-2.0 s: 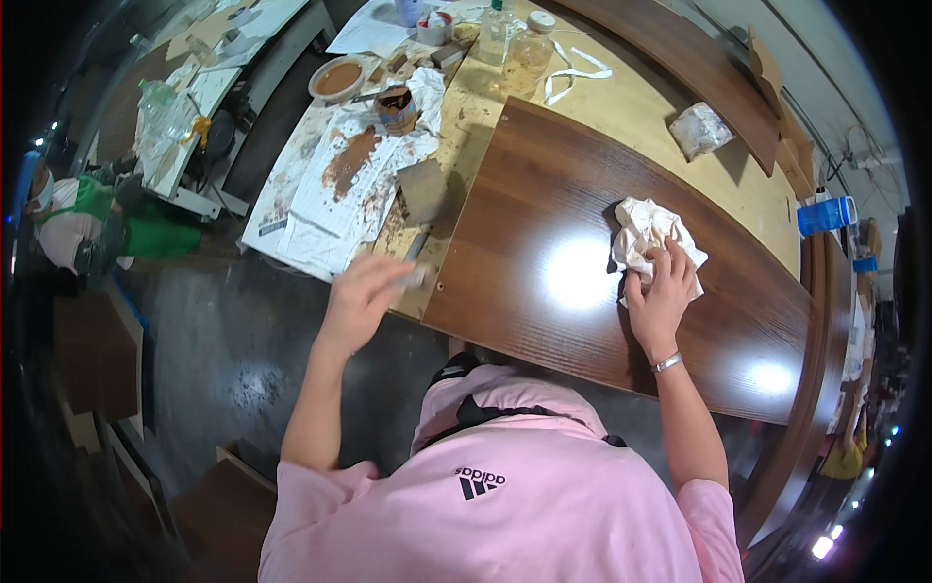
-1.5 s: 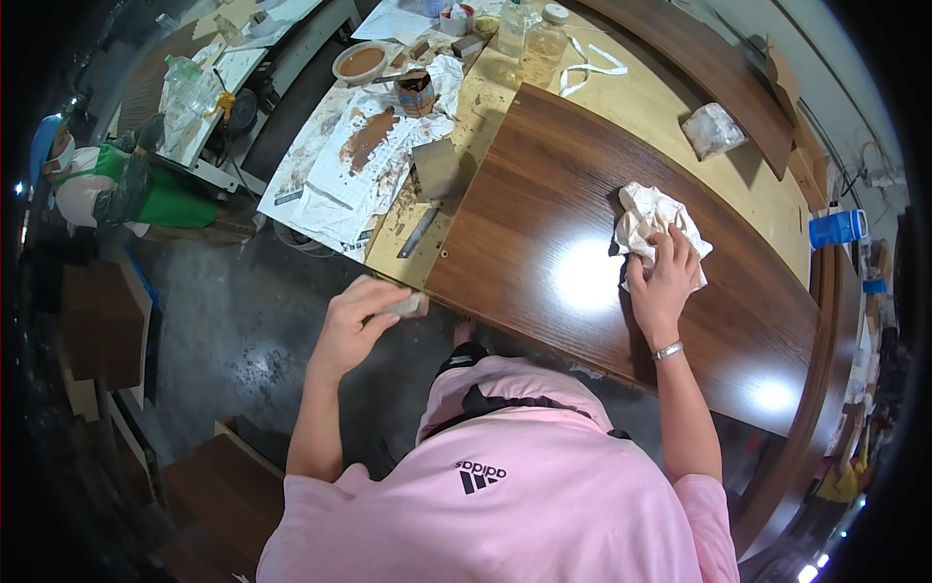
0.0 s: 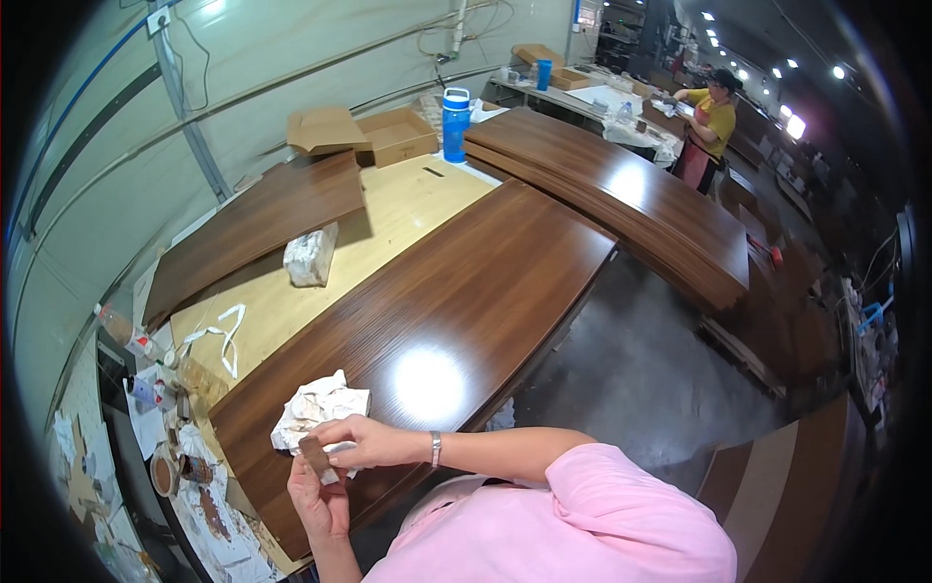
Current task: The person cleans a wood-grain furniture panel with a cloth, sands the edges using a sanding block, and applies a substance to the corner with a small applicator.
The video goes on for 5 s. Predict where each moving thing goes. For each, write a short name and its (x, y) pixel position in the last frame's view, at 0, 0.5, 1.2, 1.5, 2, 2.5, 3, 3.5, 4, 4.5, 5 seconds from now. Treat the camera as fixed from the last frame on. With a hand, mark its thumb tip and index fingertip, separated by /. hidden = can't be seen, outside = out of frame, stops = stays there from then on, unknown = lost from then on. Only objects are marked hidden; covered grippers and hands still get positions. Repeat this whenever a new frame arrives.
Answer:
crumpled white cloth: (320, 414) (330, 424) (362, 463) (274, 553) (384, 452) (352, 488) (271, 551) (374, 478) (275, 582) (311, 495) (321, 496)
small sanding block: (317, 459) (383, 379) (400, 380) (398, 383) (396, 384) (402, 382) (395, 387) (397, 385) (420, 368) (246, 374) (235, 381)
left hand: (307, 462)/(308, 452) (299, 425)/(273, 396) (393, 496)/(381, 466) (282, 569)/(269, 559) (432, 470)/(404, 436) (386, 512)/(374, 477) (289, 555)/(274, 546) (393, 497)/(401, 479) (293, 581)/(281, 574) (337, 506)/(326, 487) (342, 510)/(329, 490)
right hand: (334, 465)/(311, 453) (379, 392)/(379, 383) (397, 385)/(400, 379) (396, 390)/(400, 383) (395, 391)/(395, 382) (399, 388)/(401, 381) (396, 394)/(395, 385) (395, 392)/(397, 384) (421, 370)/(415, 363) (254, 383)/(257, 372) (239, 389)/(241, 385)

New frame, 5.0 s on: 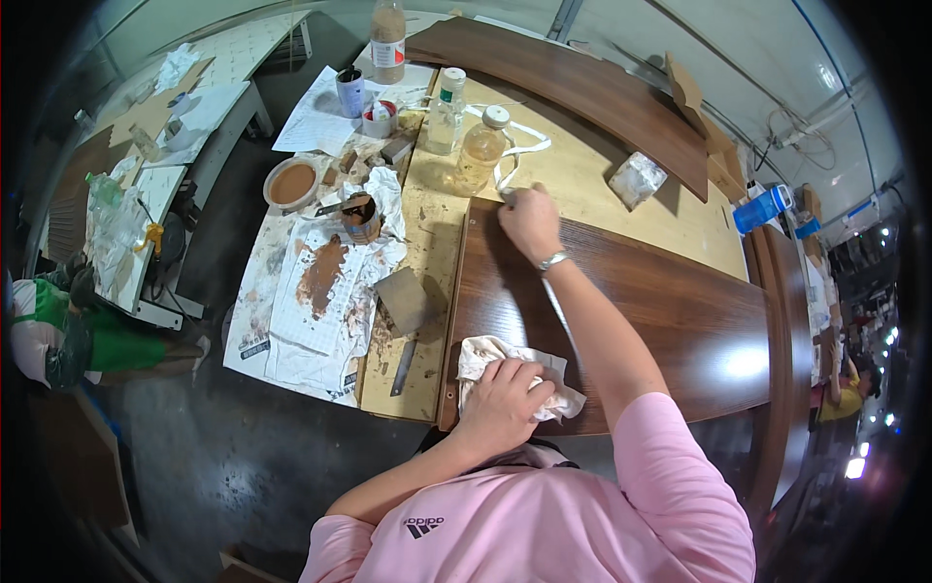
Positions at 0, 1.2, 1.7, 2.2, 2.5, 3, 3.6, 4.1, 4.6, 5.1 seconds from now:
crumpled white cloth: (515, 379) (509, 376) (509, 378) (504, 375) (580, 339) (598, 317) (594, 316) (590, 314) (596, 310) (581, 300)
small sanding block: (511, 197) (548, 209) (559, 213) (666, 246) (697, 259) (741, 279) (753, 285) (755, 310) (756, 376) (752, 425)
left hand: (531, 411)/(548, 389) (515, 413)/(536, 389) (519, 414)/(539, 392) (508, 403)/(523, 380) (586, 377)/(597, 333) (602, 336)/(609, 303) (595, 332)/(603, 303) (592, 327)/(600, 299) (605, 313)/(606, 283) (586, 301)/(593, 274)
right hand: (510, 207)/(511, 205) (547, 222)/(544, 223) (560, 221)/(561, 224) (665, 251)/(667, 253) (696, 262)/(698, 264) (740, 281)/(740, 283) (756, 288)/(754, 283) (752, 309)/(753, 307) (756, 378)/(757, 370) (750, 427)/(756, 422)

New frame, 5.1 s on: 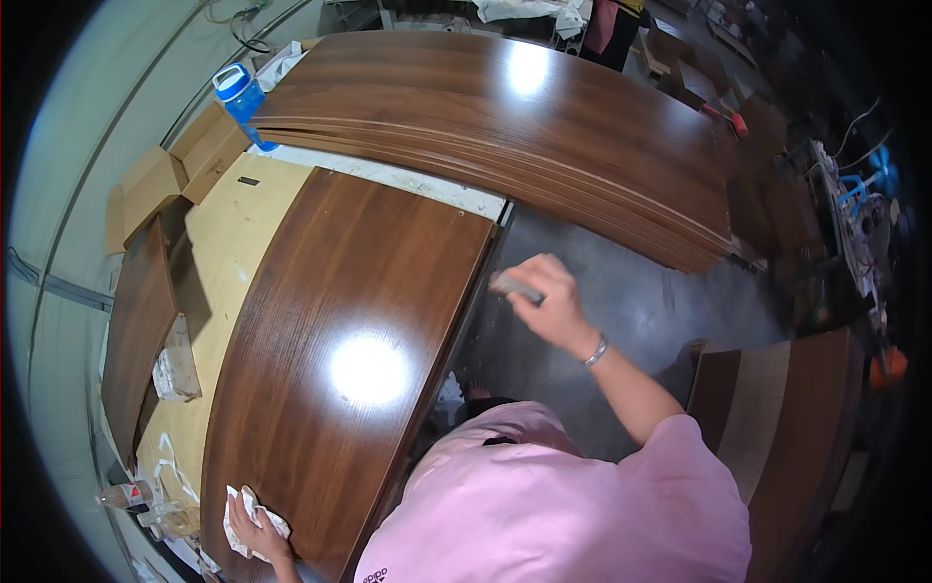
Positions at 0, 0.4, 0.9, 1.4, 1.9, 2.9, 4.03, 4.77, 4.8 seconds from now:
crumpled white cloth: (253, 522) (255, 525) (256, 521) (256, 518) (257, 521) (243, 538) hidden (243, 540) (242, 539)
small sanding block: (514, 287) (482, 265) (474, 309) (479, 294) (467, 315) outside outside (341, 582) (347, 571)
left hand: (256, 512)/(237, 496) (255, 514)/(237, 498) (260, 513)/(240, 496) (261, 502)/(239, 490) (262, 512)/(241, 495) (256, 529)/(236, 517) unknown
right hand: (515, 292)/(512, 277) (479, 273)/(478, 254) (472, 314)/(468, 299) (475, 296)/(472, 281) (463, 321)/(464, 307) outside outside (351, 582)/(339, 582) (355, 572)/(345, 571)

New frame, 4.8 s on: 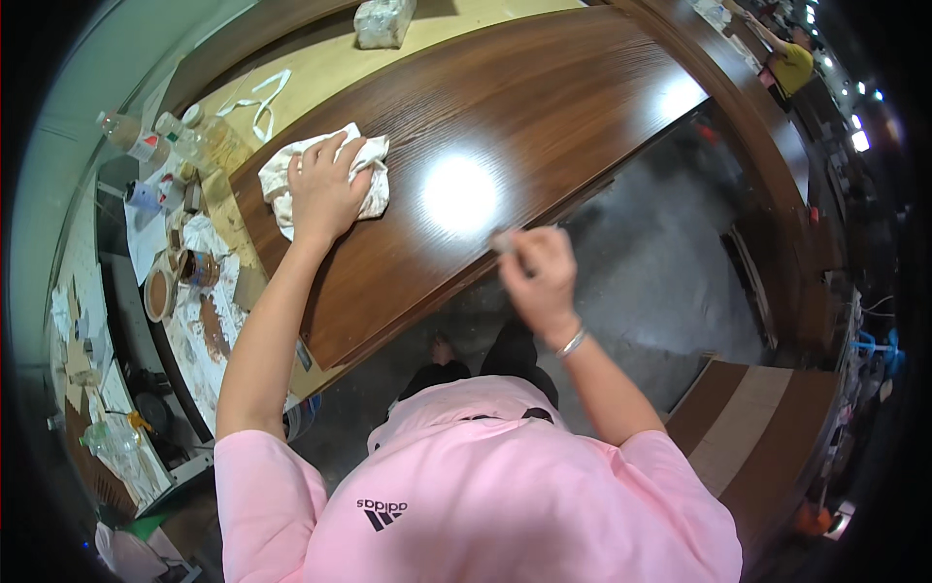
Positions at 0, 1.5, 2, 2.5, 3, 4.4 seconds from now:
crumpled white cloth: (325, 178) (467, 136) (463, 137) (459, 139) (496, 124) (444, 240)
small sanding block: (505, 243) (687, 116) (702, 107) (638, 157) (666, 135) (599, 103)
left hand: (365, 172)/(360, 141) (493, 148)/(491, 113) (479, 157)/(483, 121) (470, 154)/(475, 120) (512, 133)/(510, 100) (491, 230)/(467, 193)
right hand: (509, 253)/(512, 236) (682, 117)/(687, 113) (700, 107)/(703, 106) (636, 162)/(638, 147) (660, 137)/(665, 124) (599, 100)/(592, 96)

